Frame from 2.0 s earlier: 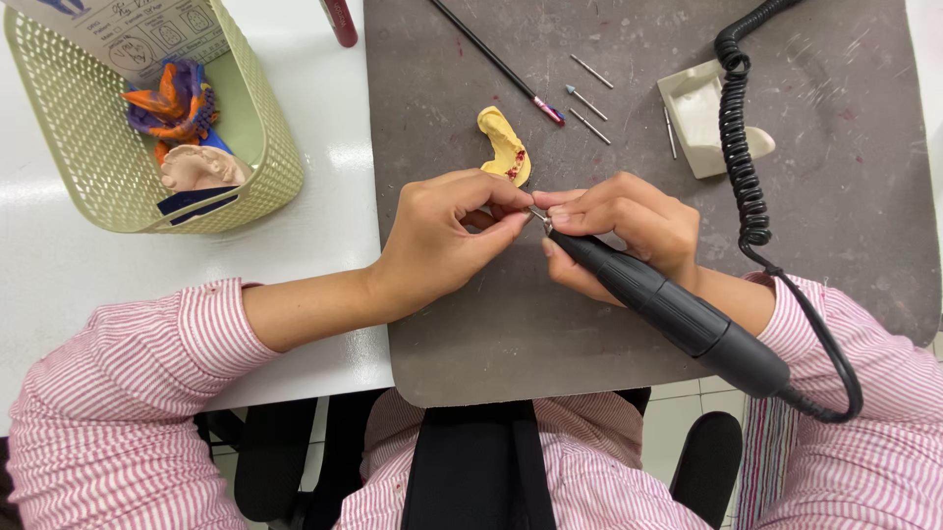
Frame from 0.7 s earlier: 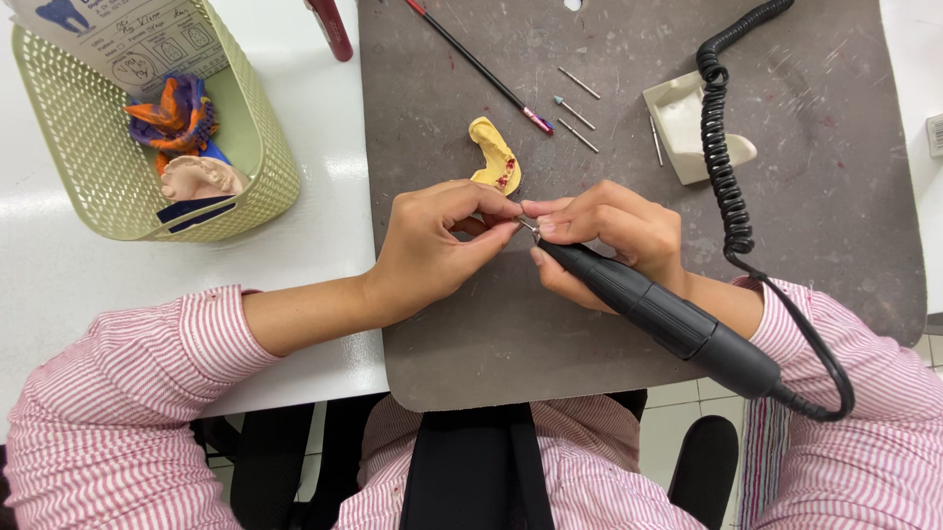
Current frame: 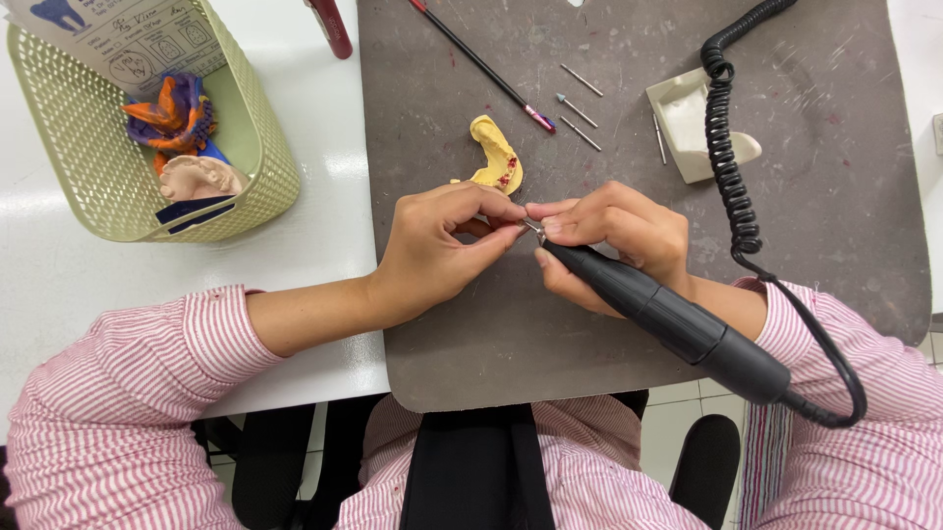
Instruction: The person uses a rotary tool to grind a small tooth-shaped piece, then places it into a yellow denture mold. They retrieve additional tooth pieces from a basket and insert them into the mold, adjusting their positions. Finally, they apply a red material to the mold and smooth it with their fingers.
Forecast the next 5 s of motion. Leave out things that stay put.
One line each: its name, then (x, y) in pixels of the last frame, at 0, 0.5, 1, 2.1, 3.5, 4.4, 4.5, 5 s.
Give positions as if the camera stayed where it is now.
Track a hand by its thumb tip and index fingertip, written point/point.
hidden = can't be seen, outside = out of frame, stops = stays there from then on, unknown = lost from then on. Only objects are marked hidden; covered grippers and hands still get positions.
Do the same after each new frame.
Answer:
black rotary handpiece with coiled cord: (667, 317) (677, 315) (669, 310) (697, 299) (694, 299) (696, 302) (692, 309) (701, 317)
left hand: (513, 231)/(514, 214) (515, 229)/(514, 216) (515, 223)/(516, 209) (506, 223)/(536, 198) (512, 222)/(533, 208) (511, 220)/(532, 211) (511, 221)/(529, 213) (518, 234)/(531, 228)
right hand: (541, 250)/(559, 231) (543, 252)/(561, 233) (542, 247)/(556, 223) (564, 249)/(581, 227) (556, 245)/(574, 224) (557, 244)/(578, 224) (556, 253)/(577, 230) (561, 259)/(585, 239)

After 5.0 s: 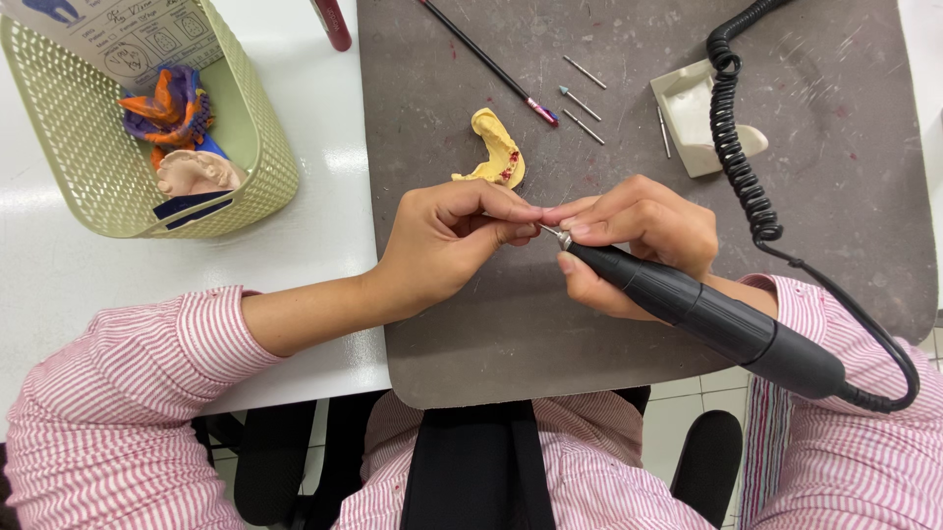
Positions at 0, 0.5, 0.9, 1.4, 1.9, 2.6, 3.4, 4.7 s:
black rotary handpiece with coiled cord: (704, 311) (699, 318) (694, 322) (691, 326) (689, 328) (693, 329) (741, 296) (738, 63)
left hand: (519, 228)/(532, 221) (521, 230)/(527, 217) (522, 232)/(534, 221) (523, 237)/(536, 223) (524, 238)/(536, 224) (526, 242)/(540, 229) (523, 232)/(544, 220) (488, 306)/(494, 299)
right hand: (562, 253)/(587, 232) (567, 259)/(590, 236) (561, 263)/(584, 241) (560, 269)/(586, 244) (562, 272)/(589, 247) (566, 275)/(593, 250) (616, 243)/(643, 214) outside

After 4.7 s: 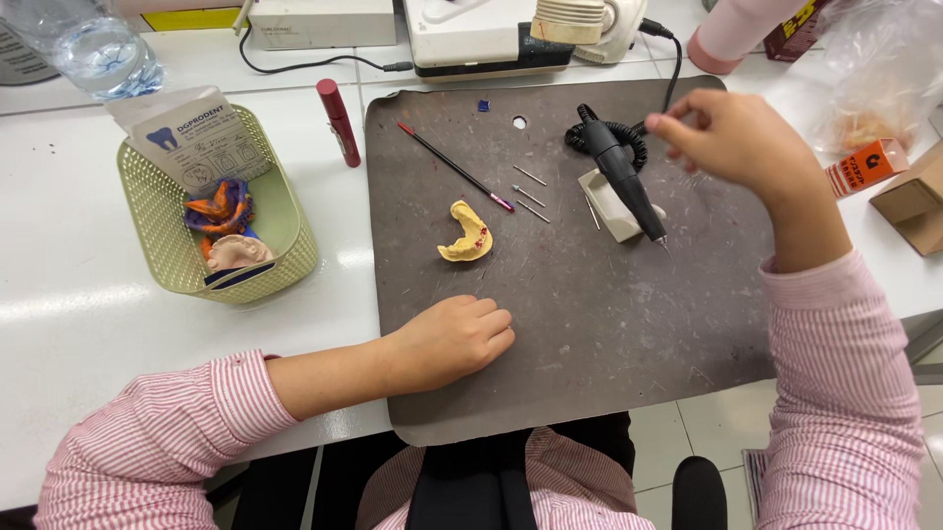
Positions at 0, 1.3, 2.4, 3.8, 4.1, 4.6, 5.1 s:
small tooth-shaped piece: hidden (508, 264) (496, 242) (487, 225) stops
left hand: (482, 352)/(486, 344) (497, 273)/(511, 271) (486, 258)/(493, 241) (482, 246)/(476, 227) stops
right hand: (655, 125)/(673, 128) (524, 281)/(502, 254) (513, 256)/(507, 239) (499, 246)/(495, 217) (500, 251)/(497, 219) stops

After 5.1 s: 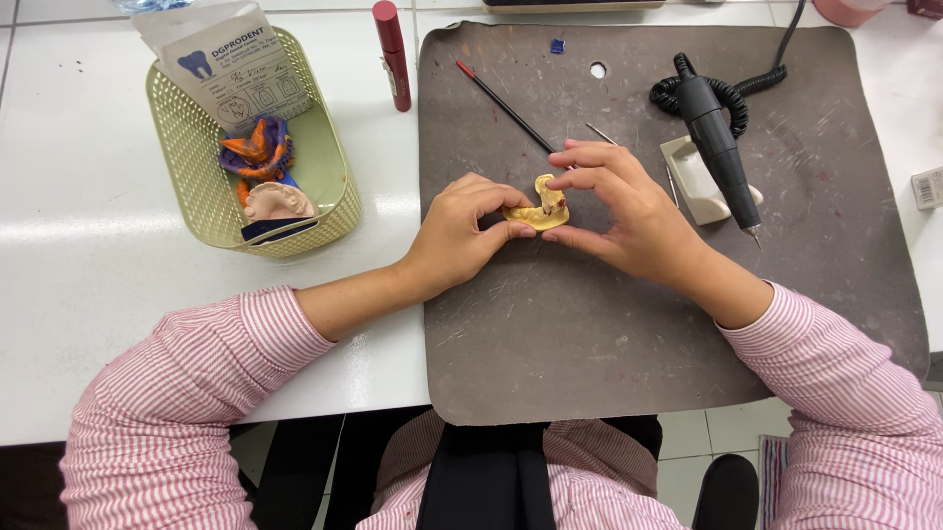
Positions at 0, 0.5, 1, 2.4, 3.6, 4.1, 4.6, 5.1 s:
left hand: (529, 232)/(526, 212) (530, 232)/(526, 213) (528, 232)/(525, 213) (529, 233)/(527, 210) (527, 234)/(526, 180) (526, 235)/(530, 158) stops
right hand: (551, 240)/(551, 195) (549, 242)/(553, 208) (550, 242)/(555, 205) (548, 241)/(551, 202) (545, 246)/(544, 214) stops

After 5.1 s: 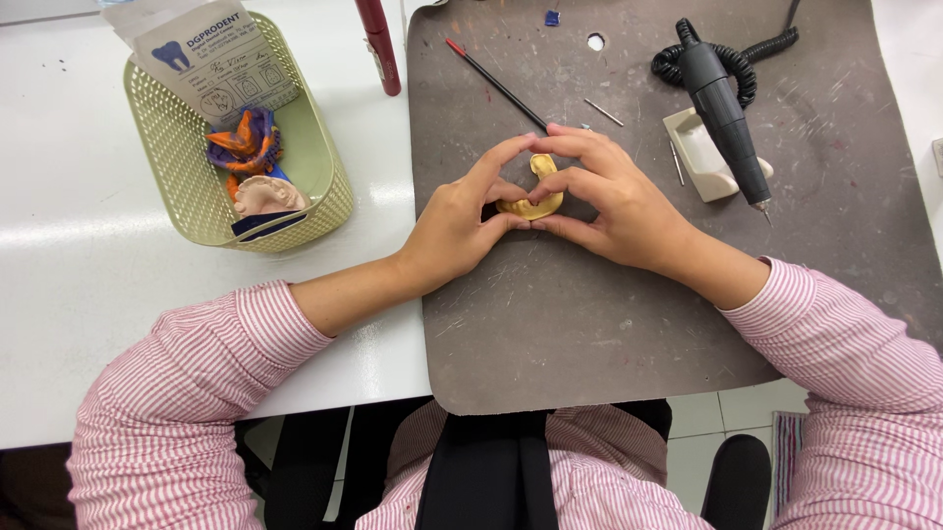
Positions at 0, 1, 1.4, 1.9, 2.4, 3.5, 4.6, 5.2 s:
small tooth-shaped piece: (532, 200) (531, 199) (532, 199) (535, 201) (571, 169) (602, 143) (547, 190) (540, 179)
yellow denture mold: (539, 200) (540, 199) (540, 199) (540, 196) (538, 194) (516, 172) (537, 192) (535, 187)
left hand: (521, 219)/(522, 132) (522, 219)/(521, 131) (519, 218)/(528, 134) (519, 216)/(546, 157) (519, 213)/(555, 170) (522, 214)/(505, 147) (522, 211)/(528, 180) (520, 204)/(523, 172)
right hand: (541, 228)/(541, 195) (542, 227)/(539, 162) (539, 230)/(543, 190) (548, 225)/(543, 195) (584, 182)/(574, 176) (620, 134)/(588, 147) (557, 195)/(556, 184) (556, 213)/(547, 176)

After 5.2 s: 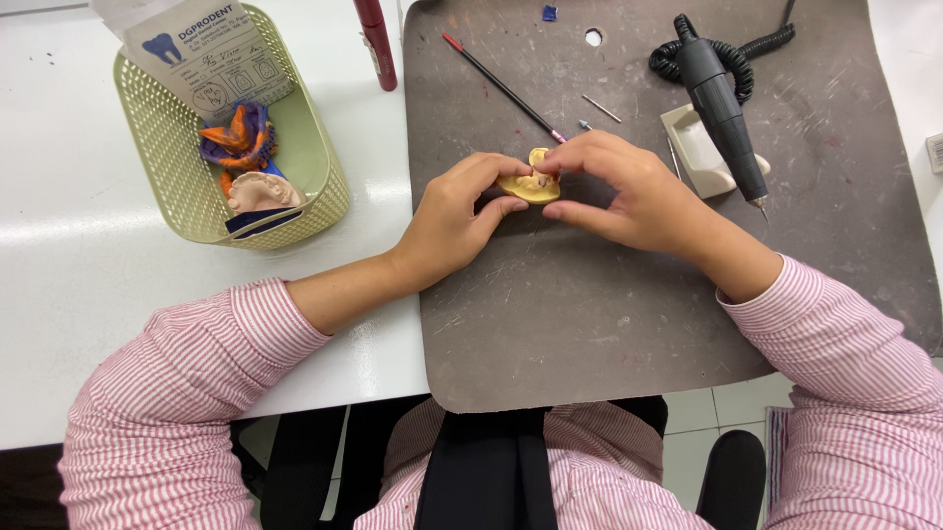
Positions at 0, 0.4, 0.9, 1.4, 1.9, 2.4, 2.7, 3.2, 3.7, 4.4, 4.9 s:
small tooth-shaped piece: (539, 177) (536, 177) (538, 179) (537, 180) (540, 183) (540, 183) (539, 185) (544, 199) stops
left hand: (520, 202)/(523, 169) (519, 200)/(520, 168) (518, 200)/(521, 172) (518, 202)/(521, 173) (519, 202)/(522, 174) (518, 204)/(521, 176) (518, 204)/(521, 176) (520, 207)/(520, 180) (542, 240)/(533, 220) (561, 369)/(566, 344) (597, 370)/(646, 338)
right hand: (556, 210)/(547, 173) (547, 208)/(543, 167) (548, 208)/(546, 170) (546, 209)/(545, 176) (547, 209)/(547, 168) (546, 212)/(549, 168) (548, 215)/(549, 180) (547, 213)/(554, 158) (588, 179)/(612, 172) (756, 289)/(723, 274) (529, 344)/(556, 363)

